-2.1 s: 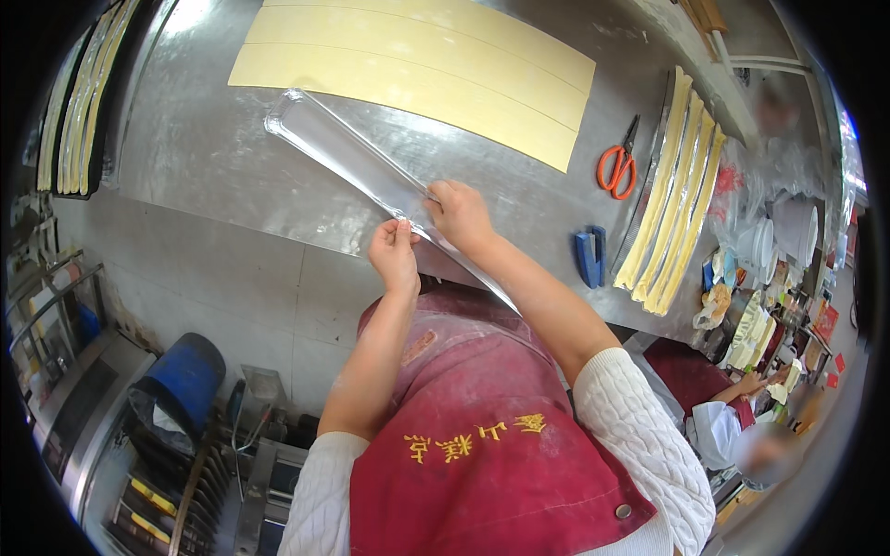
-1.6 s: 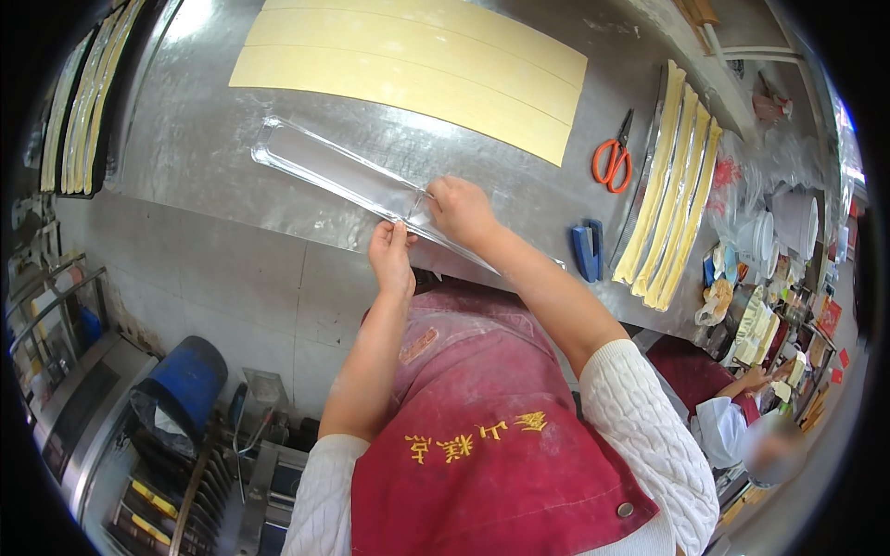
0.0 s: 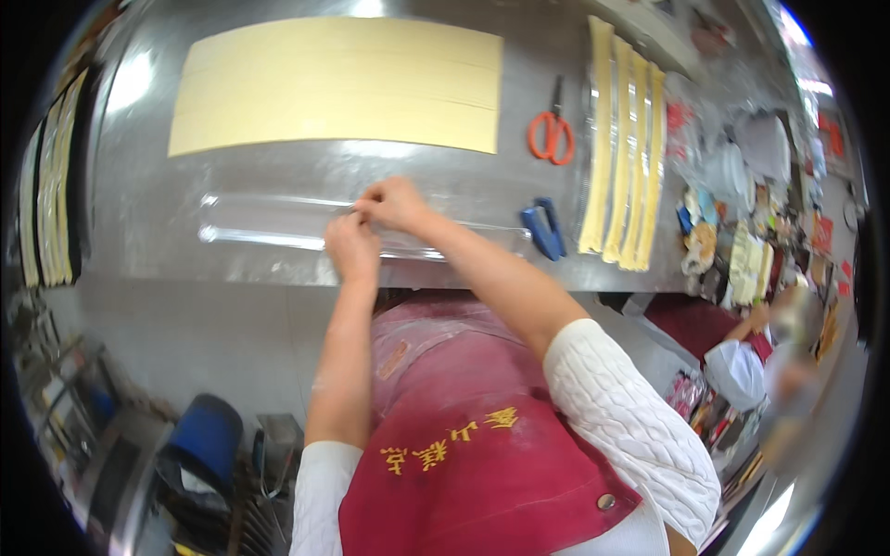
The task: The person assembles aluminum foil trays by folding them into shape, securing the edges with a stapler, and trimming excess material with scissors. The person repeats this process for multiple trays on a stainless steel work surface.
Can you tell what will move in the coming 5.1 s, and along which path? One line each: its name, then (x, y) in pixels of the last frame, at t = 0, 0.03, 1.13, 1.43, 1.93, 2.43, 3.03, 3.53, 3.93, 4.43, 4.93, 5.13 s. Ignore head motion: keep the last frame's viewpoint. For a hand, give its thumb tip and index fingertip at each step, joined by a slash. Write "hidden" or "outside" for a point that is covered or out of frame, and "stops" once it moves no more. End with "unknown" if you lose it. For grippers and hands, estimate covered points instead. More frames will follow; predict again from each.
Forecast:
long joined foil tray: (362, 227) (364, 227) (355, 231) (355, 231) (355, 231) (355, 231) (359, 232) (358, 231) (357, 231) (325, 276) (335, 61) outside
left hand: (366, 221)/(367, 220) (365, 221)/(366, 220) (246, 301)/(259, 271) (232, 364)/(243, 320) (233, 395)/(238, 366) (267, 328)/(231, 303) (265, 233)/(261, 174) (281, 234)/(276, 190) (328, 250)/(333, 258) (274, 282)/(279, 282) (306, 229)/(282, 215) (312, 231)/(289, 217)
right hand: (359, 206)/(365, 204) (357, 206)/(363, 204) (354, 204)/(287, 243) (277, 405)/(243, 375) (245, 487)/(202, 451) (447, 301)/(451, 249) (468, 287)/(481, 237) (469, 290)/(482, 236) (470, 293)/(479, 259) (434, 278)/(437, 281) (481, 93)/(480, 89) (471, 27)/(470, 21)

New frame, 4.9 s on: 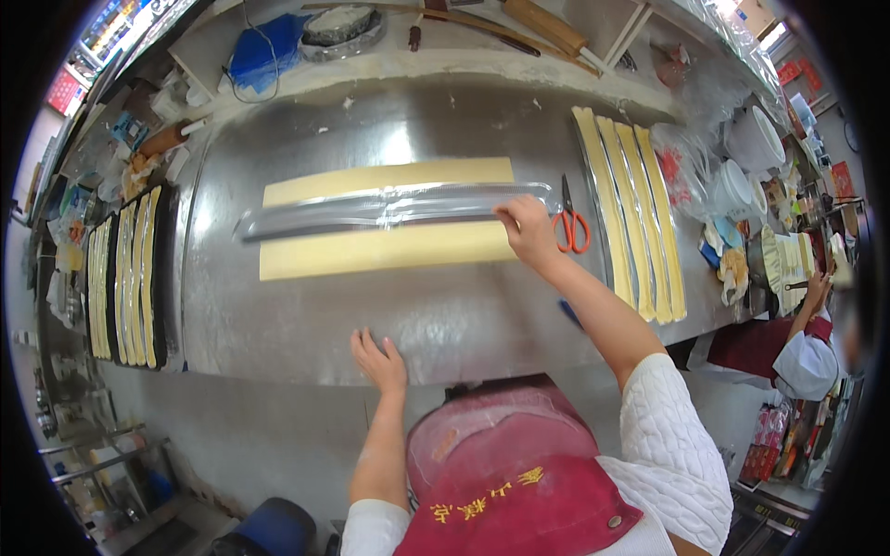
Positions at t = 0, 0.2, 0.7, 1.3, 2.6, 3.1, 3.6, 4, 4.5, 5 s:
long joined foil tray: (392, 207) (403, 141) (408, 124) stops
orange-handled scissors: (569, 220) (569, 220) (569, 220) (569, 220) (569, 220) (569, 220) (569, 220) (569, 220) (562, 240) (550, 392)
aluminum foil tray: hidden hidden hidden hidden (689, 186) (742, 201) (516, 313) (370, 359) (310, 388) (329, 382)
left hand: (385, 341)/(364, 331) (390, 343)/(370, 332) (379, 339)/(361, 330) (448, 359)/(421, 353) (505, 354)/(480, 348) (542, 325)/(520, 314) (564, 334)/(535, 305) (413, 372)/(395, 349) (385, 418)/(335, 357) (451, 424)/(416, 353)
right hand: (503, 214)/(501, 211) (484, 159)/(482, 154) (541, 290)/(547, 268) (705, 227)/(707, 224) (706, 196)/(707, 197) (761, 250)/(759, 254) (577, 376)/(573, 369) (563, 256)/(576, 242) (558, 260)/(556, 251) (546, 409)/(546, 396)

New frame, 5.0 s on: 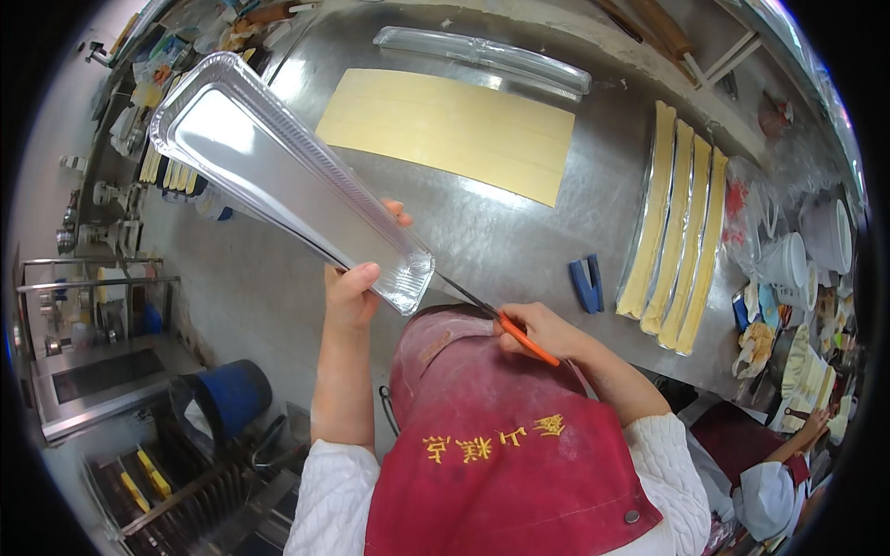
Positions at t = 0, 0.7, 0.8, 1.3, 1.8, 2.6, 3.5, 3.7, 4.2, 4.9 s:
orange-handled scissors: (506, 322) (507, 327) (508, 328) (508, 337) (497, 332) (489, 335) (495, 333) (486, 346) (375, 439) (253, 487)
aluminum foil tray: (292, 181) (311, 188) (313, 186) (324, 192) (310, 204) (290, 211) (301, 212) (254, 265) (193, 458) (188, 524)
left hand: (372, 266)/(379, 198) (409, 293)/(416, 225) (413, 295)/(420, 227) (405, 294)/(418, 231) (385, 300)/(392, 214) (375, 305)/(395, 239) (360, 284)/(357, 187) (305, 318)/(288, 224) (273, 462)/(193, 403) (212, 513)/(180, 497)
right hand: (496, 340)/(506, 333) (492, 343)/(509, 341) (493, 344)/(512, 343) (489, 351)/(520, 351) (480, 354)/(514, 344) (475, 349)/(506, 350) (482, 351)/(506, 347) (487, 367)/(499, 363) (384, 456)/(407, 440) (258, 500)/(281, 479)

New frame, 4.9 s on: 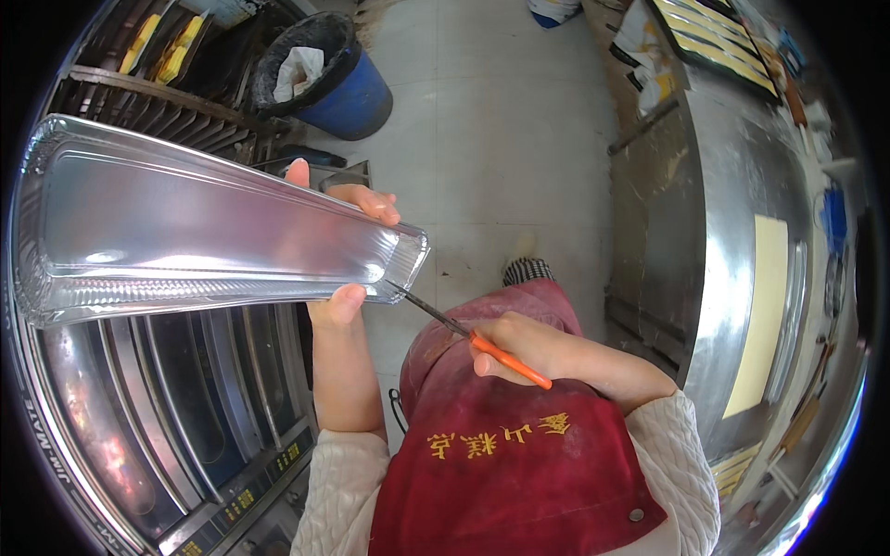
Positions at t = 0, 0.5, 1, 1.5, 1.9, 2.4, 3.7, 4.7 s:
orange-handled scissors: (478, 342) (399, 103) (322, 32) (275, 21) (275, 3) (278, 9) (251, 18) (257, 16)
aluminum foil tray: (222, 229) (213, 16) outside outside outside outside (180, 5) outside
left hand: (363, 305)/(296, 157) (285, 31)/(258, 2) (248, 0)/outside outside outside outside (171, 13)/(162, 4) outside
right hand: (466, 369)/(491, 356) (380, 107)/(423, 122) (302, 33)/(340, 40) (255, 24)/(287, 26) (259, 4)/(289, 8) (263, 14)/(289, 10) (237, 23)/(245, 26) (237, 23)/(253, 25)

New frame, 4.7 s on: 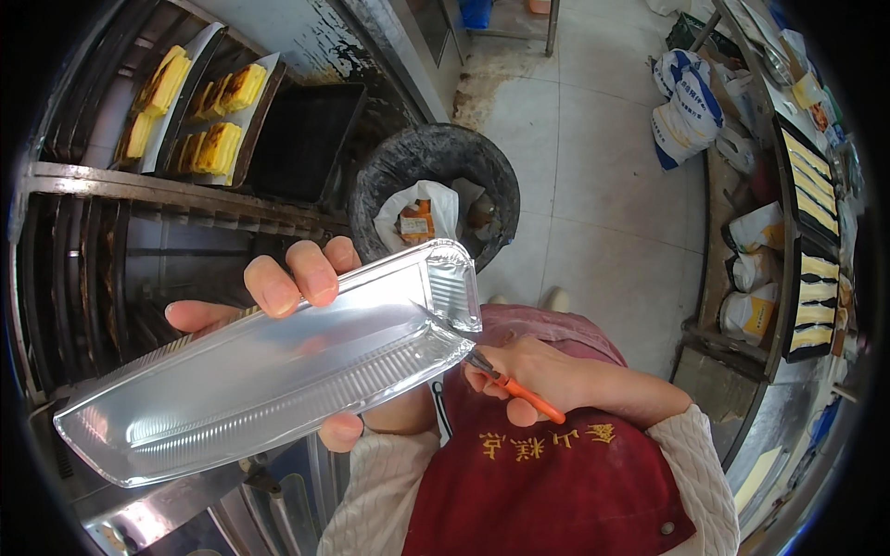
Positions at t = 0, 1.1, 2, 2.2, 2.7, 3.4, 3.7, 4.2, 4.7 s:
orange-handled scissors: (503, 381) (508, 367) (513, 337) (516, 333) (519, 328) (506, 335) (491, 323) (466, 308) (463, 298)
aluminum foil tray: (275, 373) (342, 369) (336, 335) (336, 332) (327, 347) (318, 319) (300, 298) (294, 261) (296, 252)
left hand: (378, 448)/(186, 319) (408, 471)/(208, 375) (418, 423)/(223, 308) (425, 413)/(228, 300) (421, 420)/(231, 290) (355, 384)/(240, 271) (321, 322)/(235, 244) (291, 294)/(253, 215) (303, 282)/(270, 203)
right hand: (483, 423)/(487, 380) (475, 396)/(489, 372) (483, 364)/(506, 343) (486, 364)/(510, 341) (485, 370)/(511, 335) (477, 359)/(508, 353) (484, 342)/(507, 352) (509, 312)/(487, 356) (497, 294)/(492, 344)

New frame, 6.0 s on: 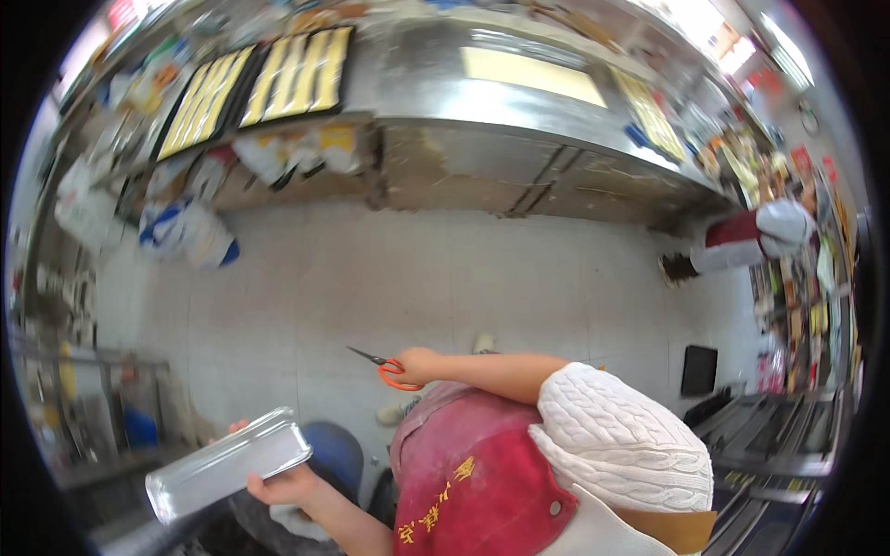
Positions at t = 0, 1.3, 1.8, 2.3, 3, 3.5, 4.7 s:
orange-handled scissors: (387, 367) (613, 138) (629, 81) stops
aluminum foil tray: (229, 463) (565, 63) (580, 58) (566, 56) (563, 62) (561, 61) (563, 30)
aluminum foil tray: hidden hidden hidden hidden (588, 44) (620, 98) (608, 85)
left hand: (252, 472)/(216, 436) (588, 84)/(570, 76) (603, 76)/(590, 73) (604, 78)/(586, 71) (576, 74)/(569, 77) (568, 65)/(556, 70) (594, 64)/(583, 66)
right hand: (392, 381)/(407, 378) (606, 151)/(613, 148) (606, 97)/(605, 94) (604, 95)/(603, 95) (617, 88)/(614, 86) (616, 68)/(614, 68) (604, 73)/(602, 68)

